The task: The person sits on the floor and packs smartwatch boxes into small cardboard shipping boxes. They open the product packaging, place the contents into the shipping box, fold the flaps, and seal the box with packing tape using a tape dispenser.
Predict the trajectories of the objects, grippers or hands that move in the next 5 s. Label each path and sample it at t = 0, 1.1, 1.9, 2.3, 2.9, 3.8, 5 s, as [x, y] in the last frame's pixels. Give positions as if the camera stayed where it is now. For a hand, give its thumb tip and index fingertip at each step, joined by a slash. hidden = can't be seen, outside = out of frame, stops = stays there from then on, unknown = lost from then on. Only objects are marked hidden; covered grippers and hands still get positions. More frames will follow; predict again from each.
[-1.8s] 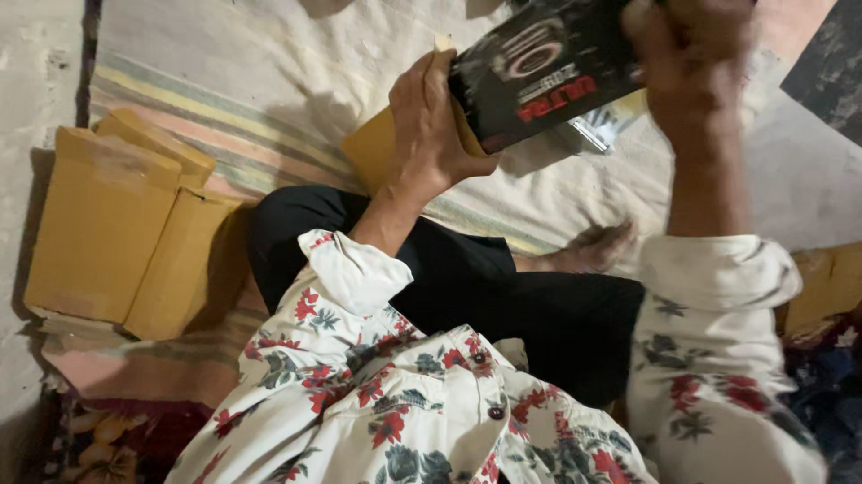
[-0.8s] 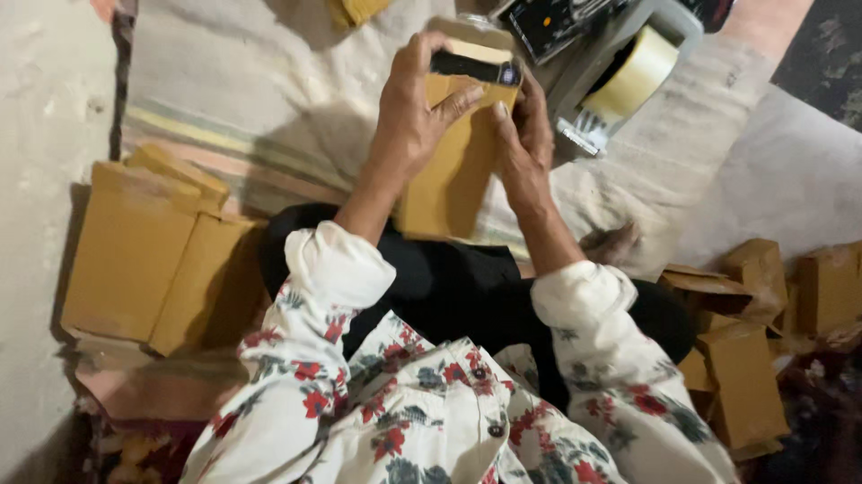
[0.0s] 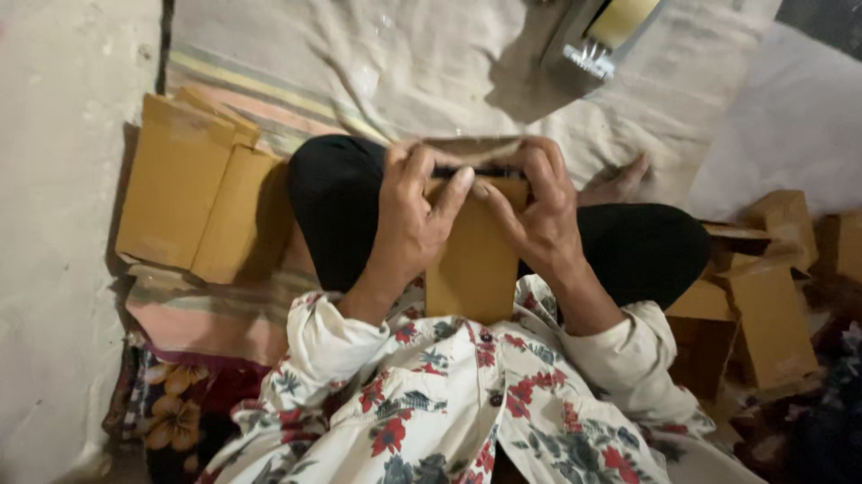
small brown cardboard shipping box: [473, 245] [511, 349] [522, 346] [526, 275] [497, 170] [487, 156] [472, 140]
black smartwatch box: [478, 172] [528, 280] hidden hidden hidden hidden hidden
strip of clear packing tape: hidden hidden hidden hidden hidden [570, 79] [540, 115]
left hand: [467, 174]/[450, 163] [508, 293]/[485, 265] [529, 273]/[532, 261] [545, 216]/[525, 175] [547, 122]/[538, 97] [538, 109]/[512, 61] [507, 87]/[490, 52]
right hand: [478, 189]/[501, 159] [546, 291]/[549, 259] [592, 275]/[564, 266] [558, 213]/[563, 197] [625, 78]/[625, 86] [562, 102]/[553, 119] [555, 108]/[547, 125]

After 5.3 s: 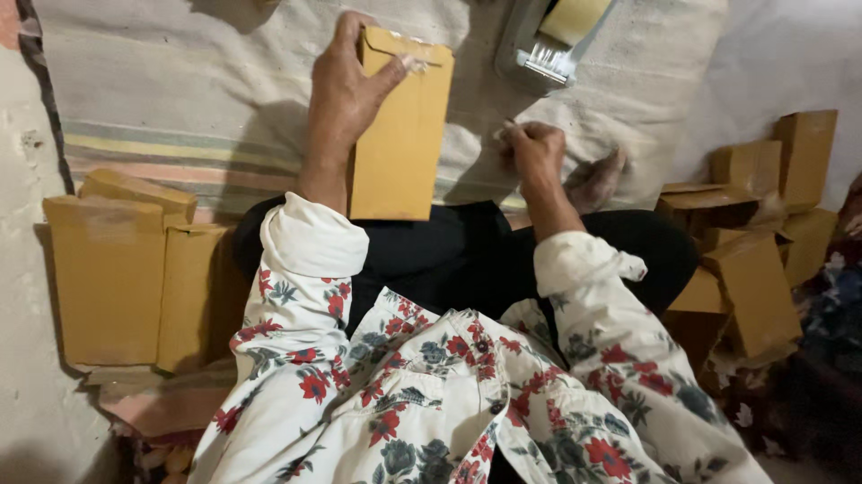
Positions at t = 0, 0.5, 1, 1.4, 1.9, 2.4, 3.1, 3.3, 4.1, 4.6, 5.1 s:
small brown cardboard shipping box: [401, 128] [434, 116] [433, 115] [439, 136] [445, 151] [456, 164] [419, 164] [461, 137] [428, 117] [427, 131] [428, 135]
strip of clear packing tape: [509, 125] [483, 101] [447, 90] [446, 117] [448, 143] hidden hidden hidden hidden hidden hidden
left hand: [410, 58]/[377, 30] [460, 92]/[422, 54] [448, 118]/[419, 27] [453, 150]/[453, 89] [419, 170]/[433, 123] [489, 175]/[436, 156] [394, 133]/[373, 121] [407, 119]/[403, 124] [359, 58]/[350, 64] [363, 53]/[359, 79] [370, 59]/[364, 86]
right hand: [505, 120]/[502, 137] [492, 99]/[491, 120] [463, 90]/[464, 115] [460, 125]/[452, 139] [434, 162]/[436, 163] [452, 180]/[455, 180] [493, 174]/[495, 162] [526, 126]/[521, 117] [500, 84]/[503, 76] [504, 81]/[491, 98] [501, 85]/[489, 95]

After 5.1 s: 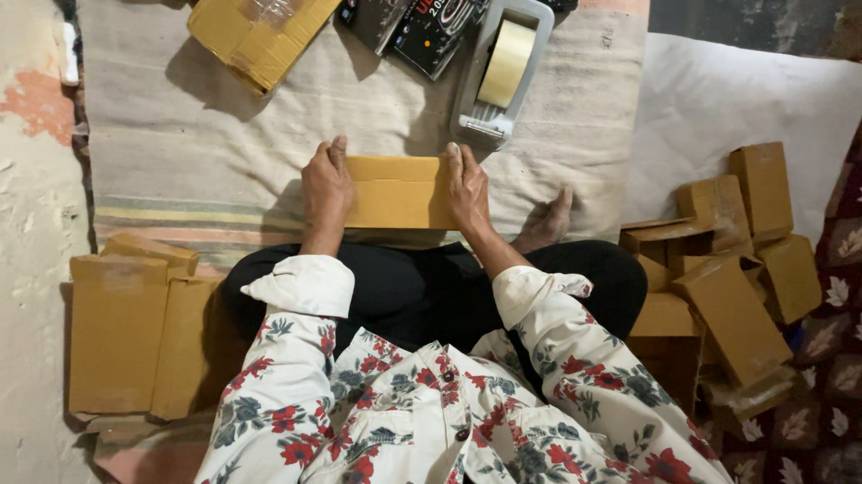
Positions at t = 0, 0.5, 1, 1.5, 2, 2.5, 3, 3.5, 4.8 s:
small brown cardboard shipping box: [396, 192] [402, 187] [396, 144] [391, 132] [392, 122] [418, 143] [395, 143] [379, 124] [391, 121]
left hand: [341, 135]/[340, 155] [343, 133]/[329, 160] [362, 149]/[330, 117] [390, 142]/[331, 89] [396, 144]/[343, 95] [364, 123]/[341, 91] [369, 134]/[324, 107] [318, 120]/[297, 123] [361, 100]/[334, 100]
right hand: [454, 148]/[447, 156] [448, 139]/[447, 140] [421, 156]/[375, 115] [367, 177]/[392, 110] [370, 167]/[393, 106] [346, 152]/[340, 103] [400, 190]/[417, 127] [387, 106]/[416, 72] [379, 115]/[393, 100]

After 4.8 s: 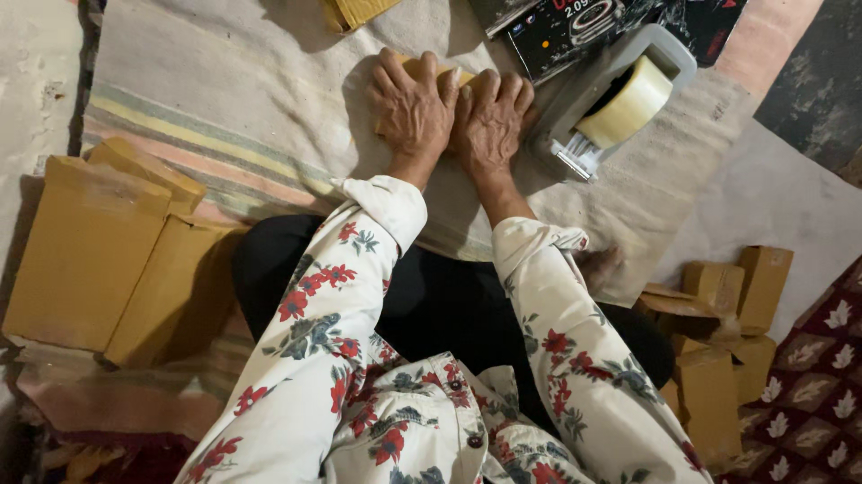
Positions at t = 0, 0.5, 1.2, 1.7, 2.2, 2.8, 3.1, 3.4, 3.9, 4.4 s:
small brown cardboard shipping box: [451, 101] [429, 143] [467, 286] outside [770, 347] stops
left hand: [453, 70]/[423, 59] [402, 84]/[369, 108] [461, 279]/[440, 254] [443, 301]/[439, 296] [439, 266]/[430, 270] [449, 237]/[428, 239] [454, 238]/[426, 238] [450, 235]/[426, 239] [444, 233]/[428, 238] [442, 233]/[430, 238]
right hand: [461, 92]/[481, 81] [463, 144]/[520, 104] [546, 363]/[540, 334] [840, 368]/[823, 350] [652, 218]/[634, 199] [523, 195]/[520, 184] [527, 191]/[523, 198] [519, 196]/[513, 191] [507, 202]/[506, 198] [509, 203]/[507, 197]

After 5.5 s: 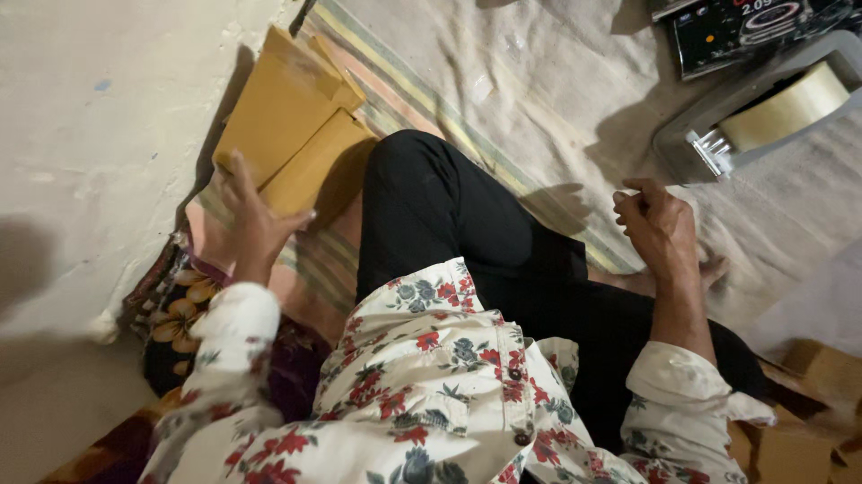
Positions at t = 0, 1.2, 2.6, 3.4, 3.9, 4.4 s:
large brown cardboard box: [276, 110] outside outside stops
brown cardboard box with center seam: [323, 168] hidden outside stops
small brown cardboard shipping box: [339, 70] [349, 14] [581, 158] [621, 112] [564, 111] [555, 103]
left hand: [313, 217]/[229, 151] [329, 45]/[303, 37] [569, 13]/[551, 8] [628, 98]/[660, 32] [577, 82]/[609, 36] [592, 88]/[622, 35]
right hand: [619, 198]/[623, 187] [617, 200]/[629, 186] [604, 204]/[604, 176] [605, 208]/[627, 185] [604, 211]/[619, 192] [597, 198]/[611, 179]

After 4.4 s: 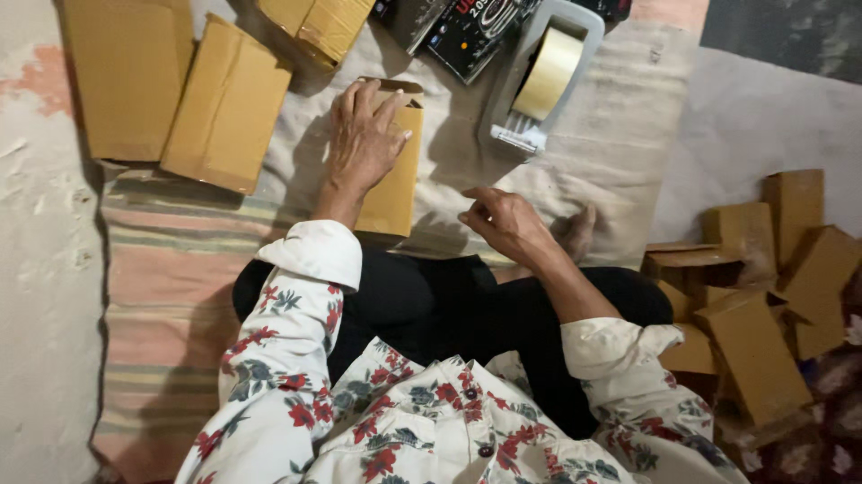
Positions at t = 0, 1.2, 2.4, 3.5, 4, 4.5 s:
small brown cardboard shipping box: [388, 164] [396, 145] stops
black smartwatch box with white back: [482, 30] [482, 30] [508, 12] [530, 111] [503, 122] [476, 106]
left hand: [409, 136]/[400, 90] [412, 108]/[416, 93] [484, 21]/[473, 32] [496, 176]/[475, 146] [465, 138]/[466, 143] [441, 121]/[444, 134]
right hand: [465, 217]/[468, 194] [745, 61]/[708, 24] [675, 69]/[639, 55] [543, 115]/[518, 120] [525, 123]/[513, 112] [520, 122]/[509, 104]

